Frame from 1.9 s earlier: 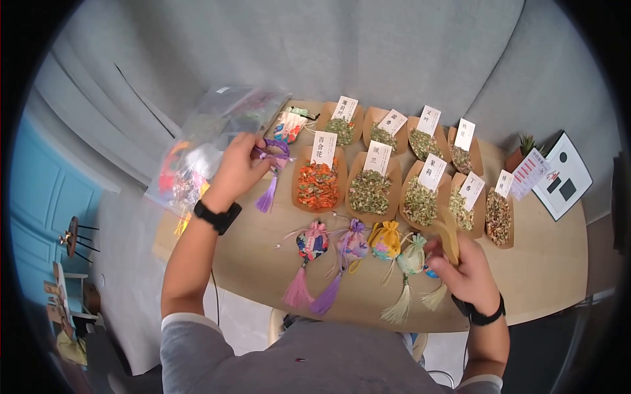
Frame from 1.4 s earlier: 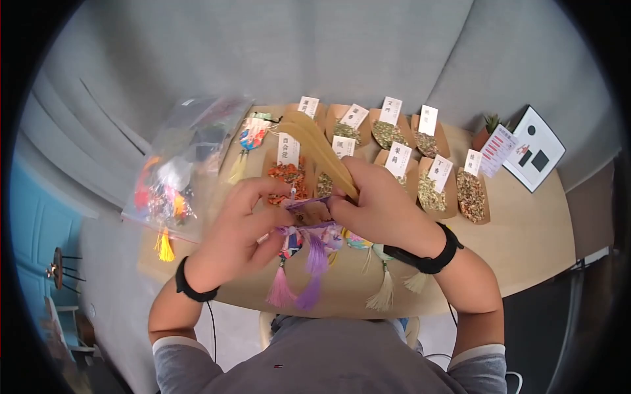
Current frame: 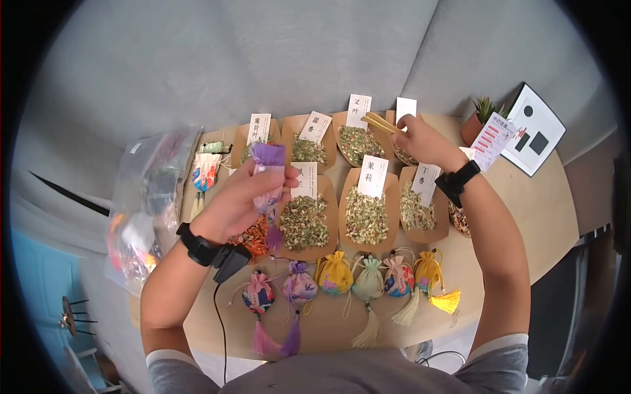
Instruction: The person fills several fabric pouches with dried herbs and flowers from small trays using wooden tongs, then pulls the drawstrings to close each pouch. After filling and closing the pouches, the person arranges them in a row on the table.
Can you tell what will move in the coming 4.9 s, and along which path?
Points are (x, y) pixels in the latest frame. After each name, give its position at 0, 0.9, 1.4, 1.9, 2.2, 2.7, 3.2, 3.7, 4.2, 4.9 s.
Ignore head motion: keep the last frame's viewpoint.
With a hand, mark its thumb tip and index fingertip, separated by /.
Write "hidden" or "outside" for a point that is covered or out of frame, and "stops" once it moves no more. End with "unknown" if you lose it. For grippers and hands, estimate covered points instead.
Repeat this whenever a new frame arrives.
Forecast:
purple drawstring pouch with tassel: (267, 172) (325, 131) (336, 133) (339, 127) (341, 128) (332, 130) stops
wooden tongs: (385, 125) (373, 147) (381, 127) (366, 125) (362, 124) (389, 146) (378, 151) (383, 131) (378, 122) (370, 152)
left hand: (273, 171)/(288, 155) (331, 156)/(323, 125) (337, 154)/(333, 122) (346, 154)/(342, 117) (355, 153)/(345, 117) (344, 155)/(336, 118) (344, 156)/(335, 119) (345, 155)/(339, 124) (346, 154)/(335, 117) (342, 155)/(331, 119)
right hand: (394, 135)/(399, 134) (384, 150)/(392, 153) (397, 133)/(397, 131) (379, 130)/(380, 127) (376, 128)/(375, 123) (400, 144)/(406, 147) (388, 151)/(394, 155) (400, 134)/(400, 135) (393, 124)/(397, 127) (383, 152)/(387, 153)

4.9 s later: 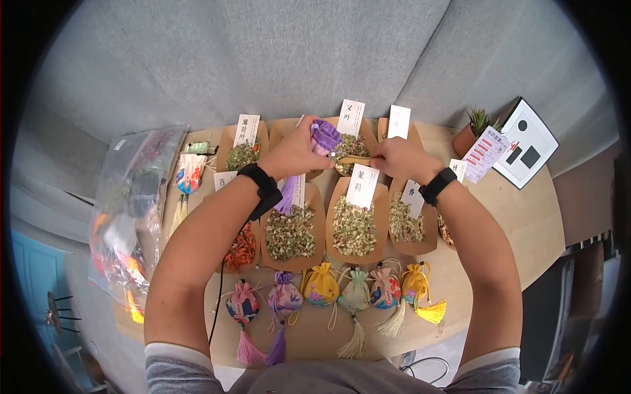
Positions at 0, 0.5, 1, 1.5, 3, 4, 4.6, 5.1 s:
wooden tongs: (361, 161) (372, 138) (374, 129) (371, 146) (366, 127) (363, 156) (368, 128) (367, 160)
right hand: (374, 162)/(378, 163) (390, 144)/(391, 143) (391, 137)/(391, 133) (389, 151)/(389, 148) (383, 134)/(386, 133) (381, 156)/(381, 155) (386, 135)/(389, 135) (381, 161)/(387, 169)

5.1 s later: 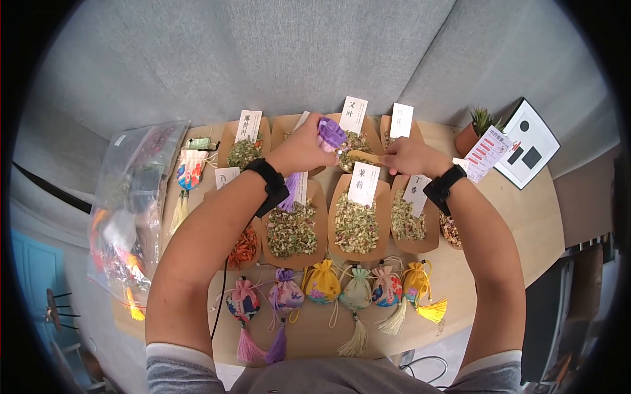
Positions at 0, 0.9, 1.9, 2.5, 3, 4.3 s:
wooden tongs: (370, 158) (381, 128) (362, 159) (377, 133) (384, 146) (365, 127)
right hand: (384, 159)/(390, 167) (400, 139)/(400, 134) (378, 161)/(379, 160) (397, 142)/(395, 138) (396, 150)/(403, 150) (387, 133)/(389, 130)

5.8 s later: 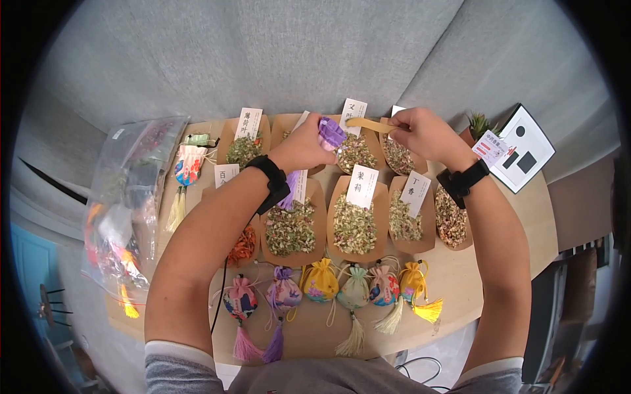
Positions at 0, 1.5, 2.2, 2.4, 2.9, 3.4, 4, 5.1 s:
wooden tongs: (374, 125) (372, 147) (383, 148) (372, 155) (365, 161) (377, 127) (381, 161) (381, 132)
right hand: (395, 137)/(392, 134) (389, 154)/(386, 149) (393, 152)/(398, 152) (385, 161)/(390, 165) (382, 165)/(380, 161) (398, 141)/(395, 136) (398, 164)/(404, 170) (397, 143)/(396, 139)

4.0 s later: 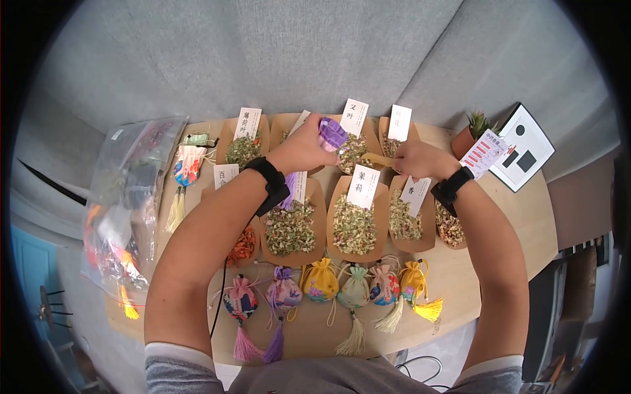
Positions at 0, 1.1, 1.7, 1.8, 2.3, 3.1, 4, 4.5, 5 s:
wooden tongs: (381, 161) (380, 131) (370, 148) (371, 147) (381, 126) (366, 152) (360, 159) (369, 123) (372, 155)
right hand: (397, 163)/(403, 169) (397, 142)/(395, 138) (388, 158)/(381, 152) (386, 157)/(379, 150) (399, 140)/(392, 131) (385, 158)/(379, 151) (380, 164)/(377, 160) (391, 133)/(389, 128) (387, 160)/(391, 163)

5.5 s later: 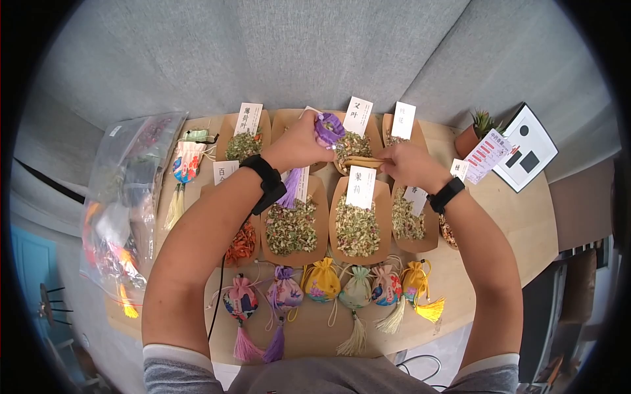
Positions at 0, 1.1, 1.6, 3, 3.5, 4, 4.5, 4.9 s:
wooden tongs: (366, 162) (378, 161) (378, 150) (367, 119) (364, 148) (368, 162) (376, 131) (384, 131)
right hand: (384, 167)/(381, 162) (399, 163)/(392, 155) (393, 157)/(396, 161) (391, 134)/(386, 128) (380, 154)/(386, 159) (388, 168)/(386, 160) (396, 144)/(396, 140) (400, 141)/(406, 144)

